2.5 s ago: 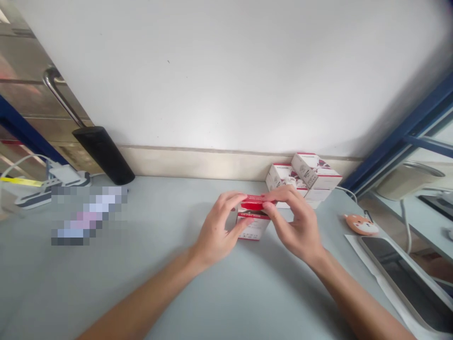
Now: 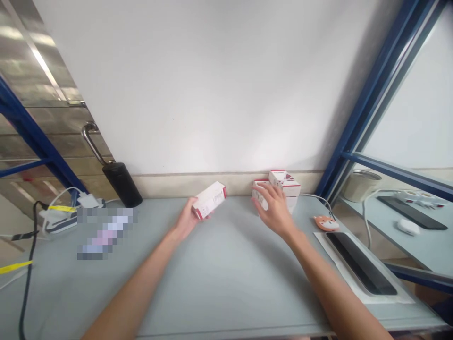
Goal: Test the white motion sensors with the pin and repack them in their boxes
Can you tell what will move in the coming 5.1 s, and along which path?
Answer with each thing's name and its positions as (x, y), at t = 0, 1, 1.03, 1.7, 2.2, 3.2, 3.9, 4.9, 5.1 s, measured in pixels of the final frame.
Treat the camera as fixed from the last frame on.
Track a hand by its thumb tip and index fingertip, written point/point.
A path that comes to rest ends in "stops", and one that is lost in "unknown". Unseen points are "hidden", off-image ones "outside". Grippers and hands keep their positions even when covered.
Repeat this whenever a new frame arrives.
white and red sensor box: (210, 200) (232, 228) (232, 228) (232, 232) (234, 230) (233, 231) (235, 231) (231, 210) (232, 212)
small white mounting bracket: (263, 202) hidden hidden (223, 215) (231, 221) (229, 224) hidden (226, 212) (227, 213)
left hand: (201, 199)/(208, 199) (233, 228)/(233, 219) (233, 228)/(232, 218) (237, 233)/(220, 221) (237, 238)/(223, 222) (241, 241)/(232, 220) (240, 237)/(234, 226) (227, 224)/(231, 221) (227, 223)/(232, 220)
right hand: (254, 200)/(252, 187) (263, 194)/(262, 186) (264, 194)/(263, 187) (233, 223)/(225, 215) (243, 221)/(233, 222) (238, 221)/(237, 223) (242, 222)/(237, 225) (274, 196)/(270, 196) (251, 209)/(248, 210)

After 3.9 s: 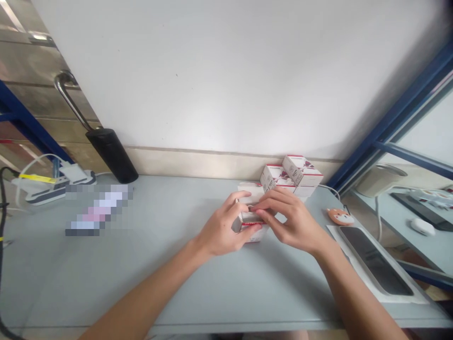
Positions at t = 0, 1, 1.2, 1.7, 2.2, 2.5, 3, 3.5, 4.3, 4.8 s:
white and red sensor box: (251, 221) (249, 196) (248, 197) (250, 198) (255, 203) (252, 198) (248, 209) (244, 212) (208, 195) (195, 180)
small white mounting bracket: hidden (242, 198) (242, 199) (246, 204) (250, 209) (247, 205) hidden hidden hidden hidden
left hand: (256, 227)/(250, 215) (242, 212)/(248, 210) (240, 210)/(248, 208) (247, 217)/(244, 220) (250, 218)/(245, 222) (246, 213)/(244, 209) (244, 210)/(250, 194) (241, 208)/(243, 197) (188, 185)/(191, 177) (202, 190)/(203, 181)
right hand: (261, 212)/(255, 214) (291, 184)/(285, 183) (274, 197)/(270, 199) (259, 204)/(258, 200) (260, 211)/(254, 189) (256, 203)/(254, 188) (255, 198)/(253, 188) (254, 206)/(249, 204) (206, 211)/(202, 196) (232, 190)/(225, 182)

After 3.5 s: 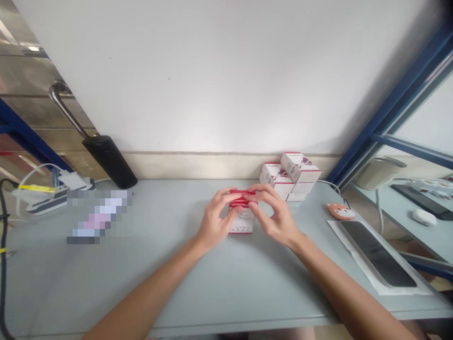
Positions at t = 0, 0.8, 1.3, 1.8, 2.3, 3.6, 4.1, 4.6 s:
white and red sensor box: (241, 213) (208, 196) (194, 182) (195, 186) stops
white and red sensor box: (276, 177) (276, 177) (276, 177) (269, 178) (239, 205) (237, 205) (235, 201) (241, 204)
small white mounting bracket: hidden hidden hidden hidden hidden (239, 205) (271, 176) hidden
left hand: (240, 209)/(241, 197) (187, 188)/(190, 180) (201, 192)/(202, 184) (228, 196)/(227, 187) (245, 215)/(232, 185) (243, 215)/(232, 195) (242, 207)/(233, 193) (244, 211)/(241, 205)
right hand: (252, 206)/(247, 204) (206, 213)/(202, 199) (231, 191)/(224, 184) (268, 188)/(266, 175) (244, 213)/(244, 193) (262, 205)/(246, 201) (276, 179)/(278, 177) (274, 183)/(270, 180)

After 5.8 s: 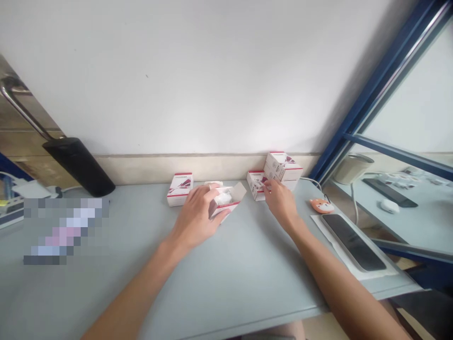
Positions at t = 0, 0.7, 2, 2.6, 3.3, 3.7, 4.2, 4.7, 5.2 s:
white and red sensor box: (224, 201) (226, 202) (214, 199) (215, 195) stops
white motion sensor: (223, 198) (225, 200) (246, 190) (239, 203) (230, 216) (225, 219) (227, 230) (224, 230) (224, 232)
clear plastic bag: hidden hidden (250, 188) (243, 198) (276, 165) (263, 173) (260, 180) stops
left hand: (224, 208)/(222, 194) (227, 209)/(225, 199) (217, 207)/(228, 189) (235, 205)/(237, 198) (234, 213)/(238, 201) (217, 206)/(233, 207) (219, 222)/(235, 214) (215, 220)/(237, 227) (214, 223)/(234, 235)
right hand: (268, 187)/(265, 186) (259, 185)/(254, 181) (279, 171)/(275, 170) (259, 179)/(253, 184) (292, 174)/(292, 172) (278, 189)/(265, 185) (233, 201)/(229, 215) (256, 182)/(252, 191) (291, 159)/(287, 172)

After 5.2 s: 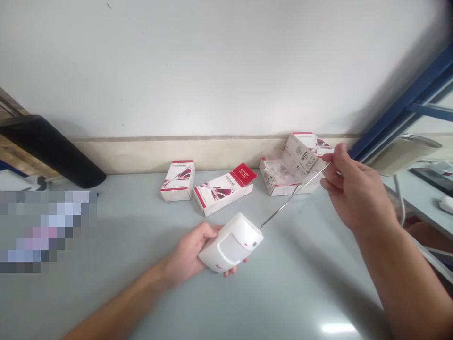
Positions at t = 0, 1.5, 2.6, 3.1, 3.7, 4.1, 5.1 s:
white and red sensor box: (223, 191) (223, 191) (244, 219) (254, 243) (209, 213) stops
white motion sensor: (231, 243) (224, 239) (303, 188) (279, 208) (400, 163) (384, 156) (247, 216)
clear plastic bag: (280, 169) (280, 169) (280, 169) (280, 169) (280, 169) (278, 163) (213, 193)
left hand: (219, 231)/(246, 246) (213, 226)/(241, 221) (238, 221)/(235, 183) (240, 241)/(244, 201) (247, 207)/(261, 191) (276, 164)/(271, 163) (192, 170)/(191, 179)
right hand: (339, 141)/(324, 160) (255, 206)/(265, 220) (298, 194)/(338, 154) (263, 223)/(293, 171) (380, 155)/(452, 133) (373, 149)/(413, 134) (241, 232)/(253, 203)

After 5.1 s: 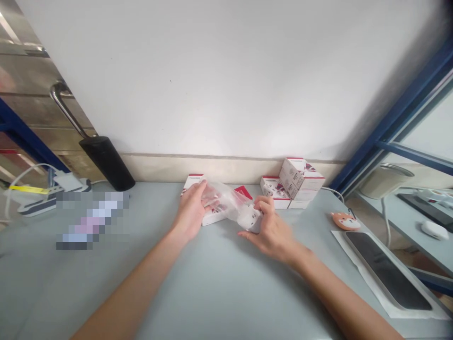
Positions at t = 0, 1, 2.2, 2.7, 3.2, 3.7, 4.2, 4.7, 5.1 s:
white motion sensor: (248, 217) (247, 213) (246, 210) (245, 209) (249, 210) (250, 211) (252, 212) (239, 201) (237, 201)
clear plastic bag: (222, 198) (227, 195) (241, 198) (241, 187) (254, 194) (252, 204) (253, 208) (242, 202) (240, 202)
left hand: (210, 179)/(208, 186) (230, 193)/(207, 177) (246, 209)/(235, 192) (248, 210)/(241, 197) (251, 221)/(250, 204) (253, 221)/(244, 195) (259, 226)/(253, 208) (236, 198)/(239, 194) (236, 198)/(228, 184)
right hand: (242, 231)/(252, 207) (238, 228)/(253, 199) (246, 216)/(260, 189) (252, 210)/(258, 204) (259, 217)/(254, 214) (255, 230)/(251, 222) (253, 231)/(245, 218) (262, 201)/(262, 209) (259, 202)/(265, 206)

